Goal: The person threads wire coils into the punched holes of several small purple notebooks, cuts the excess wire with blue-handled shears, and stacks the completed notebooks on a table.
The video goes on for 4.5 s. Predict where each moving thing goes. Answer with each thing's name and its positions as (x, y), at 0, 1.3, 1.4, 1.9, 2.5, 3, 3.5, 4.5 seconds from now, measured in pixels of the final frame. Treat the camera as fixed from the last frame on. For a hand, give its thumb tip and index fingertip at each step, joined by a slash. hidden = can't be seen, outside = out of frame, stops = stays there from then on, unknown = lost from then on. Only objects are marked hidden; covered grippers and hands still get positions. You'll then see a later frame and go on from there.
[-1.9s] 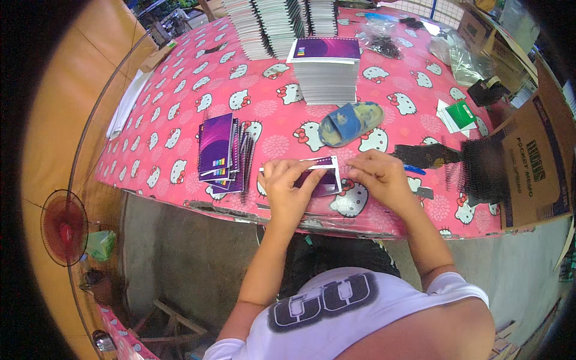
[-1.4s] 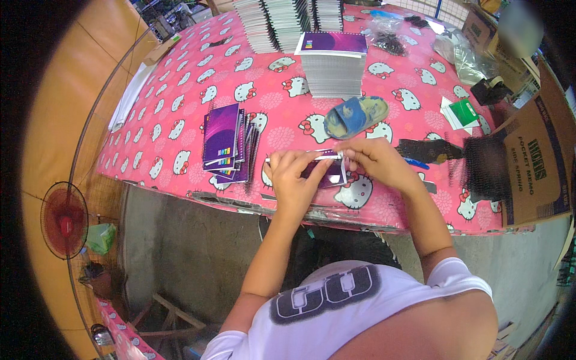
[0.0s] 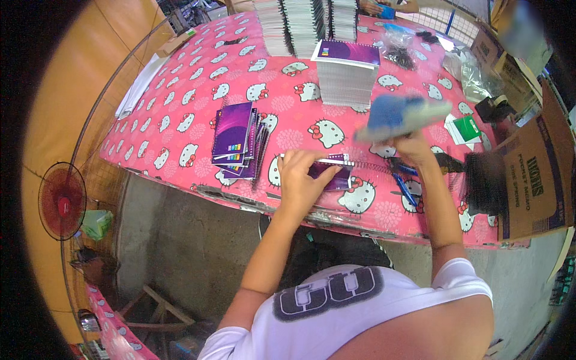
blue worn slipper: (400, 119) (359, 132) stops
blue-handled shears: (402, 177) (402, 177) (402, 177) (363, 191) (334, 193) (414, 167) (420, 178) (420, 178)
small purple notebook: (324, 173) (322, 167) (316, 160) (314, 163) (314, 166) (225, 125) (232, 127) (232, 127)
small purple notebook: hidden (319, 183) (319, 183) (319, 183) (319, 183) (319, 183) (319, 183) (326, 170)
black wire coil: (369, 166) (328, 156) (319, 146) (322, 159) (320, 162) (206, 117) hidden hidden
left hand: (334, 168)/(323, 154) (298, 159)/(292, 147) (291, 154)/(282, 149) (318, 175)/(310, 171) (315, 179)/(310, 170) (203, 130)/(204, 136) (236, 86)/(231, 79) (379, 350)/(398, 328)
right hand: (383, 140)/(381, 119) (382, 141)/(386, 118) (396, 165)/(403, 139) (365, 201)/(369, 177) (341, 197)/(339, 189) (414, 173)/(424, 163) (378, 177)/(387, 152) (301, 185)/(296, 179)

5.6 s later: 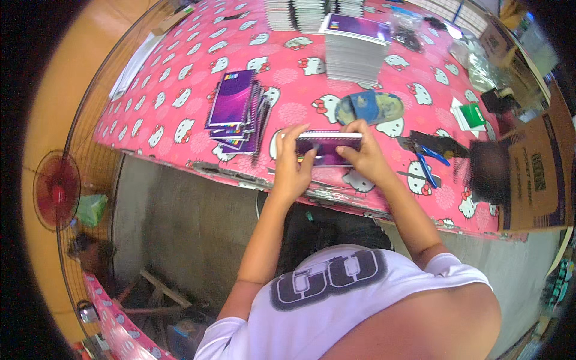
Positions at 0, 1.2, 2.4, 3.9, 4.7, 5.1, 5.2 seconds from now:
blue-handled shears: (427, 158) (427, 158) (427, 158) hidden (352, 165) (356, 177) (344, 171)
small purple notebook: (231, 98) (231, 98) (231, 98) (231, 98) (317, 137) (323, 141) (319, 132)
black wire coil: hidden (370, 146) (382, 151) (337, 132) (329, 132) (336, 136) (330, 127)
left hand: (310, 151)/(302, 125) (340, 148)/(333, 137) (340, 151)/(336, 135) (306, 135)/(301, 121) (325, 151)/(321, 142) (323, 154)/(324, 145) (312, 145)/(310, 137)
right hand: (335, 151)/(342, 136) (359, 147)/(357, 136) (380, 116)/(382, 89) (393, 114)/(393, 93) (354, 177)/(360, 154) (359, 163)/(349, 175) (359, 162)/(350, 166)

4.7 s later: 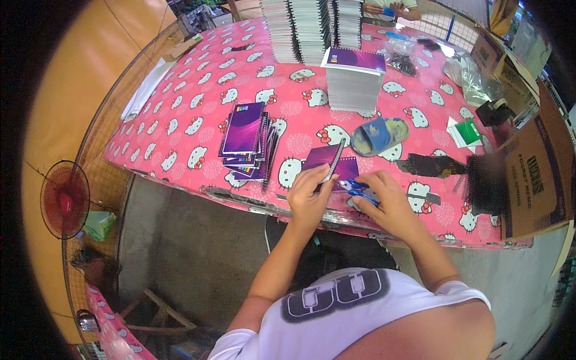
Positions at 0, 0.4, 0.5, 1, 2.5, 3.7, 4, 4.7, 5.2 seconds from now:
blue-handled shears: (356, 189) (360, 200) (349, 195) (417, 178) stops
small purple notebook: (324, 164) (329, 167) (325, 160) (246, 127) stops
small purple notebook: (347, 170) (347, 170) (347, 170) (347, 170) (327, 176) (342, 175) (337, 177) (342, 175) (336, 175)
black wire coil: (335, 159) (341, 163) (335, 154) (230, 120) hidden hidden hidden hidden hidden
black wire coil: hidden hidden hidden hidden hidden hidden hidden (466, 152) (373, 166)
left hand: (332, 177)/(327, 169) (330, 179)/(330, 172) (319, 171)/(318, 164) (220, 132)/(217, 141) (301, 159)/(297, 150) (343, 166)/(339, 163) (345, 170)/(339, 159) stops
right hand: (359, 200)/(363, 179) (363, 187)/(354, 198) (363, 186)/(355, 190) (346, 190)/(339, 175) (323, 193)/(311, 170) (480, 163)/(482, 163) (476, 155)/(477, 154) (459, 151)/(456, 145) (364, 170)/(361, 161)

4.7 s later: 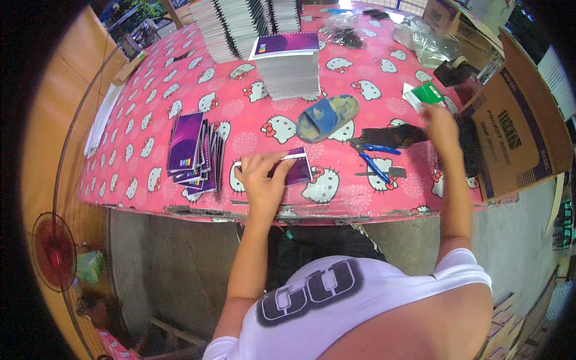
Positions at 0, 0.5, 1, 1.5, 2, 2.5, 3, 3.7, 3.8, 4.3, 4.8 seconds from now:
blue worn slipper: (328, 118) (328, 118) (328, 118) (328, 118) (328, 118) (328, 118) (350, 126) (282, 130) (290, 129) (294, 123) (294, 123)
small purple notebook: (288, 169) (284, 170) (286, 170) (284, 171) (284, 169) (284, 172) (290, 168) (283, 168) (283, 166) (281, 167) (255, 156)
black wire coil: (427, 117) (322, 151) (324, 154) (327, 156) (324, 155) (326, 158) (341, 160) (281, 159) (281, 157) (279, 156) (254, 152)
left hand: (293, 161)/(286, 155) (292, 163)/(285, 156) (296, 165)/(287, 156) (297, 165)/(286, 156) (293, 166)/(285, 153) (292, 169)/(285, 156) (294, 169)/(281, 158) (252, 168)/(242, 152) (253, 170)/(244, 154) (253, 167)/(248, 159) (257, 169)/(244, 169)
right hand: (418, 117)/(415, 111) (313, 158)/(309, 148) (313, 161)/(309, 151) (308, 166)/(311, 153) (299, 163)/(305, 150) (314, 142)/(317, 137) (341, 134)/(330, 113) (305, 141)/(291, 121) (299, 142)/(287, 123) (306, 136)/(307, 92) (364, 157)/(376, 125)

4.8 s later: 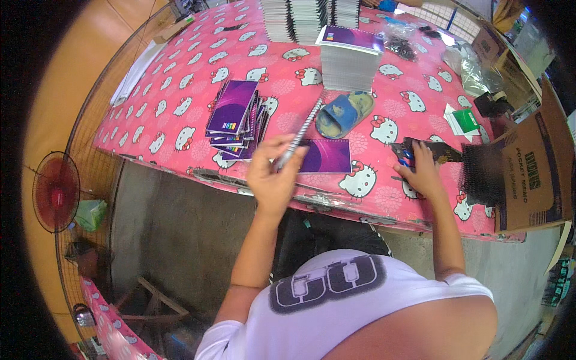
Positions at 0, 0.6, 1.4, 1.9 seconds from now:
blue-handled shears: (406, 159) (343, 176) (412, 167) (412, 167)
small purple notebook: (300, 137) (314, 148) (217, 110) (239, 110)
black wire coil: (302, 131) (320, 143) (231, 100) hidden
left hand: (302, 149)/(289, 146) (316, 158)/(309, 157) (221, 43)/(220, 33) (256, 81)/(251, 53)
right hand: (397, 162)/(414, 134) (336, 184)/(341, 161) (370, 167)/(374, 150) (299, 169)/(289, 167)

